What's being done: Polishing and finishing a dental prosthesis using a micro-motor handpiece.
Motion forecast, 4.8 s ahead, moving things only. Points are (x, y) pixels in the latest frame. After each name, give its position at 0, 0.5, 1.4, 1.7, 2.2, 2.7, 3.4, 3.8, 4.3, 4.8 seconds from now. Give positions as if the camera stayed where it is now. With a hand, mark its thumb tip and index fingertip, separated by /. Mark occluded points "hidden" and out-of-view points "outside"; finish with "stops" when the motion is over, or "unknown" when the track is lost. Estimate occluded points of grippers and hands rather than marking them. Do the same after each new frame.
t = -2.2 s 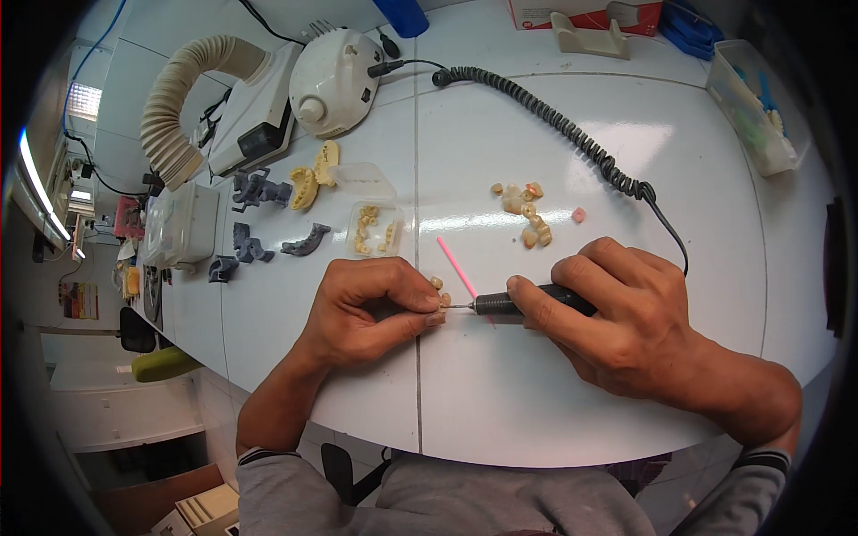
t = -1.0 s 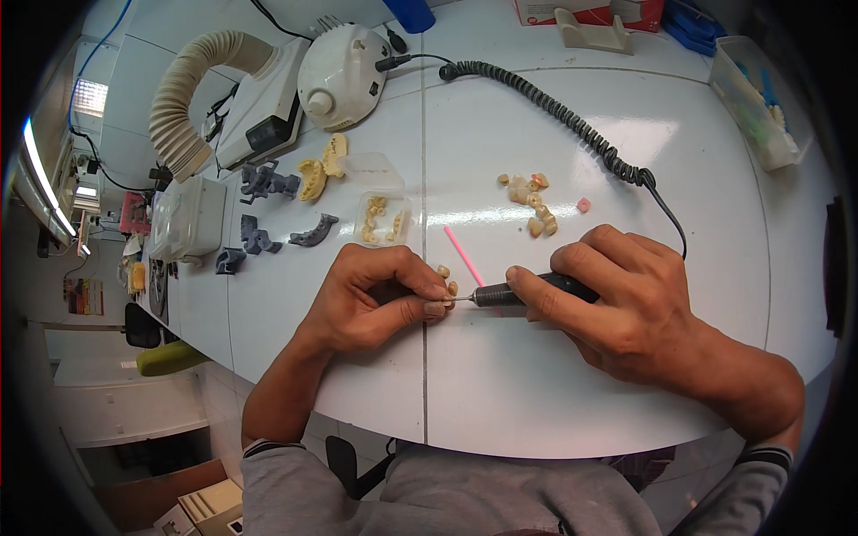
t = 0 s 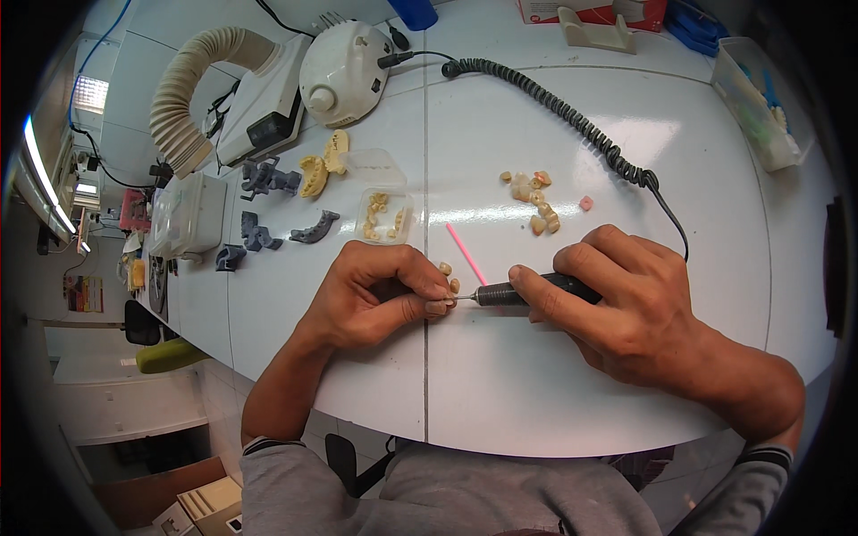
right hand: (554, 301)/(535, 277) (556, 300)/(535, 279) (551, 306)/(530, 275) (552, 305)/(530, 276) (550, 310)/(534, 276) (549, 311)/(534, 276) stops

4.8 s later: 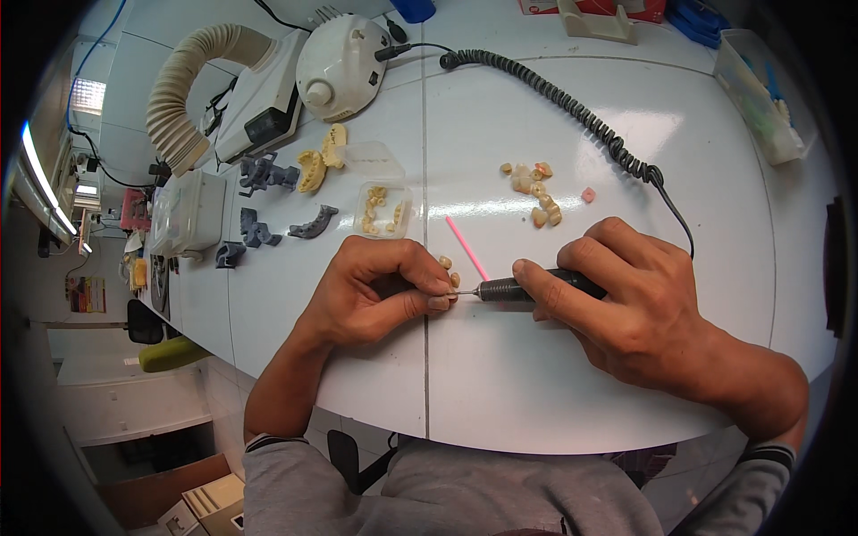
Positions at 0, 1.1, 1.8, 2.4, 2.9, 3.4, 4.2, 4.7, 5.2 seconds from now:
left hand: (436, 304)/(437, 297) (435, 306)/(448, 279) (432, 305)/(427, 298) (440, 312)/(425, 306) (439, 309)/(424, 306) (440, 309)/(423, 307) (442, 309)/(419, 306) stops

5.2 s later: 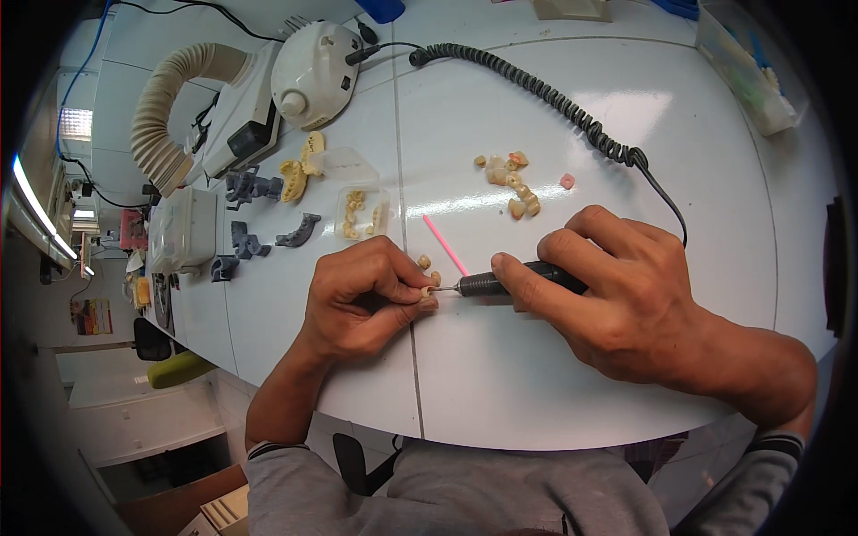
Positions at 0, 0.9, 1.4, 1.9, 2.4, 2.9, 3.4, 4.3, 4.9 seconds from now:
black micro-motor handpiece: (510, 281) (510, 281) (510, 281) (509, 281) (509, 284) (509, 286) (510, 285) (514, 275) (520, 265)
left hand: (425, 305)/(400, 308) (425, 300)/(407, 289) (423, 293)/(415, 277) (418, 288)/(409, 274) (415, 294)/(413, 267) (415, 298)/(415, 272) (418, 299)/(423, 275) (419, 294)/(419, 287) (416, 281)/(414, 266)

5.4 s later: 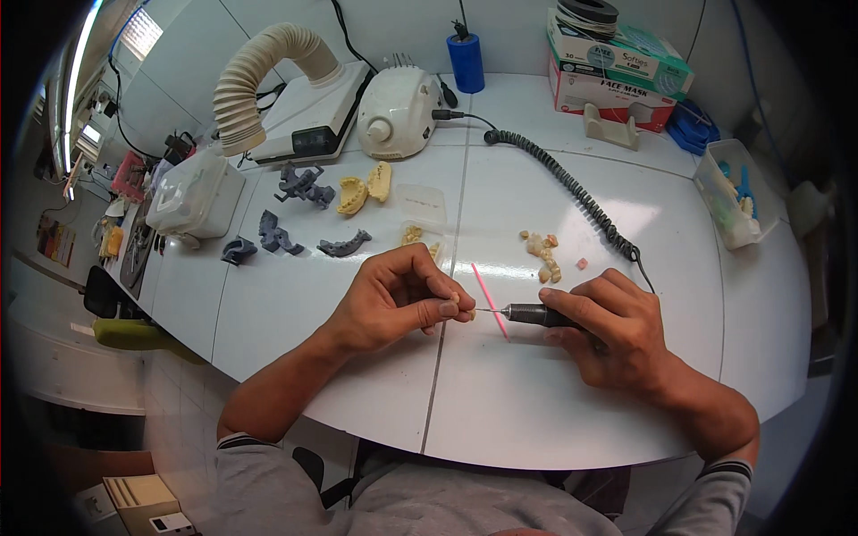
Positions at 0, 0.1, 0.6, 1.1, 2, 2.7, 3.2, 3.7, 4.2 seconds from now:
small ivory dental crown: (454, 300) (457, 299) (459, 300) (464, 307) (466, 314) (466, 317) (476, 313) (481, 315) (483, 315)
left hand: (451, 308)/(441, 293) (455, 305)/(451, 287) (457, 307)/(451, 289) (460, 319)/(461, 298) (456, 324)/(463, 309) (452, 325)/(459, 311) (460, 322)/(464, 317) (466, 324)/(468, 316) (466, 327)/(468, 319)

